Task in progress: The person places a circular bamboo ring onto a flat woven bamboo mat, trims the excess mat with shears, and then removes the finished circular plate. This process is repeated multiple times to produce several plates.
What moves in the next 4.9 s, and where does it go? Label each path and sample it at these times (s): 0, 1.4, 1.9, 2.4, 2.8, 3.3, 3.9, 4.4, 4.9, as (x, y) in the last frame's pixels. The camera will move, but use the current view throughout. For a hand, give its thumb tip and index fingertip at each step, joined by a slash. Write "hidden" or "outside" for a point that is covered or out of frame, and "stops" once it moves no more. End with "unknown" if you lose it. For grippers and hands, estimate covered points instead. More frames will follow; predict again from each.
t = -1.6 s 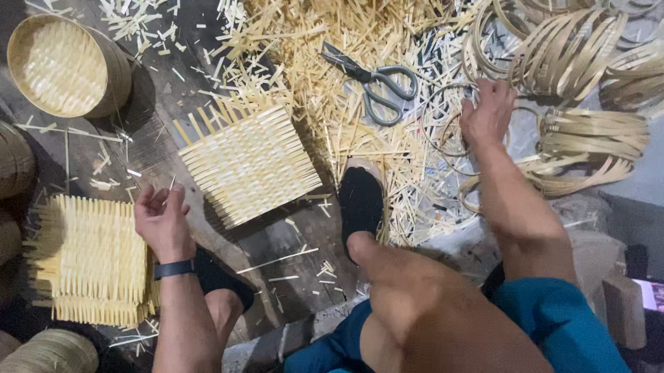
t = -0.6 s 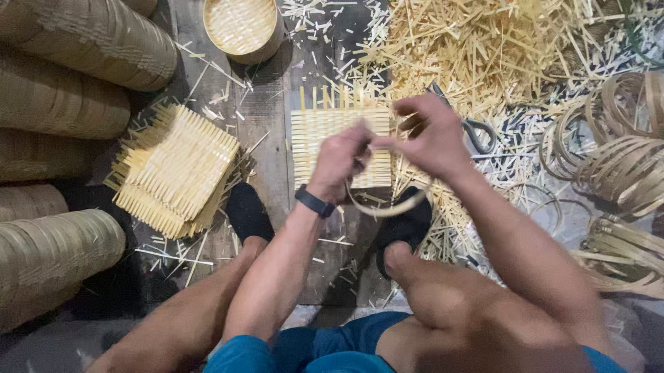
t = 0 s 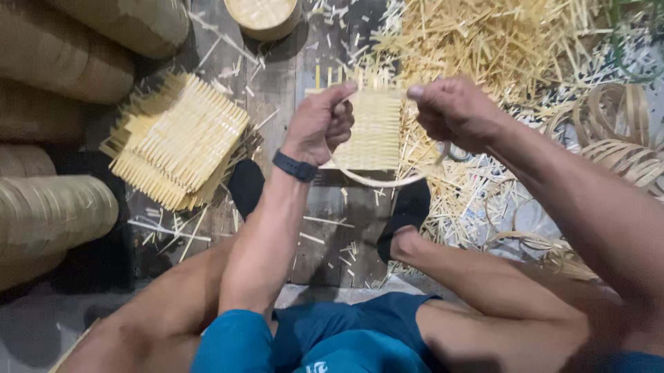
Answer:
circular bamboo ring: (386, 140) (352, 133) (355, 137) (363, 133) (363, 128) (361, 131) (358, 117) (368, 111) (378, 116)
woven bamboo mat: (358, 130) (358, 130) (358, 130) (365, 130) (364, 127) (363, 130) (358, 119) (366, 112) (376, 118)
metal shears with gray handles: (460, 112) (460, 112) (460, 112) (460, 112) (460, 112) (460, 112) (460, 112) (460, 112) (455, 128)
round dark wooden mold with block handle: hidden hidden hidden hidden hidden hidden hidden (365, 101) (378, 116)
left hand: (355, 84)/(342, 106) (317, 128)/(314, 125) (317, 129)/(315, 125) (357, 97)/(357, 90) (355, 95)/(354, 92) (352, 90)/(353, 90) (353, 83)/(347, 90) (354, 130)/(367, 120) (376, 145)/(377, 99)
right hand: (412, 85)/(439, 114) (386, 130)/(391, 127) (388, 134)/(393, 129) (357, 164)/(362, 169) (355, 168)/(358, 180) (366, 149)/(367, 162) (370, 75)/(373, 90) (488, 117)/(495, 115) (457, 155)/(469, 140)

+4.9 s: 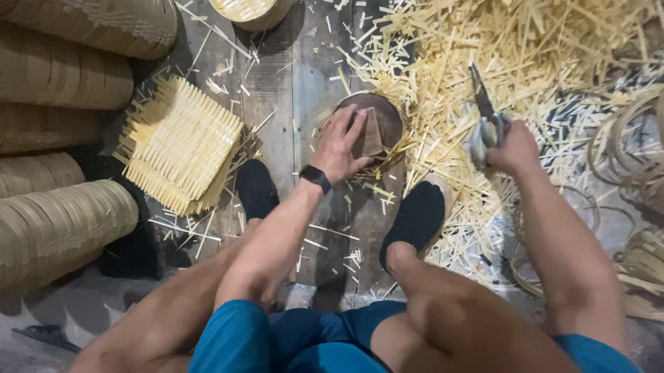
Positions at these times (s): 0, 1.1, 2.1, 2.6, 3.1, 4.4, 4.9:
metal shears with gray handles: (488, 116) (436, 139) (432, 121) (436, 123) (423, 123) (421, 118) (431, 112)
left hand: (369, 160)/(365, 109) (365, 152)/(362, 106) (371, 155)/(373, 108) (379, 153)/(352, 106) (364, 152)/(373, 111) (371, 156)/(369, 108) (369, 159)/(382, 107)
right hand: (486, 152)/(504, 133) (427, 153)/(454, 144) (444, 133)/(460, 128) (440, 138)/(470, 135) (436, 138)/(459, 122) (434, 136)/(457, 126) (439, 130)/(456, 126)

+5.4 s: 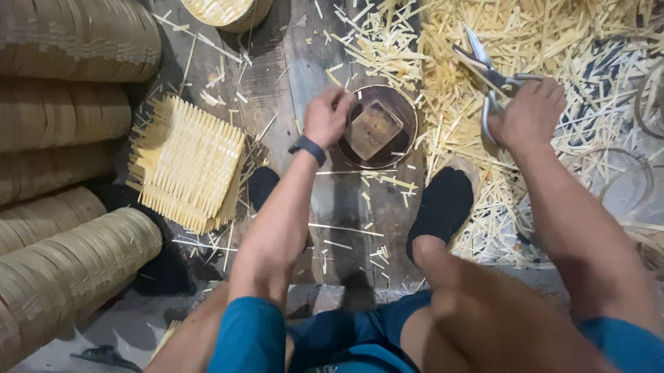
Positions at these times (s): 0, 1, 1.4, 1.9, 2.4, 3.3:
circular bamboo ring: (378, 126) (391, 132) (388, 131) (385, 125) (353, 127) outside
woven bamboo mat: hidden hidden hidden (385, 125) (353, 127) outside
round dark wooden mold with block handle: (377, 126) (391, 132) (388, 131) (405, 136) (503, 109) (497, 97)
left hand: (354, 99)/(345, 87) (357, 134)/(354, 130) (364, 153)/(366, 158) (364, 147)/(359, 127) (317, 108)/(311, 104) (225, 18)/outside
right hand: (488, 114)/(528, 88) (424, 141)/(427, 144) (414, 153)/(416, 158) (391, 159)/(427, 116) (486, 123)/(537, 88) (479, 111)/(523, 73)

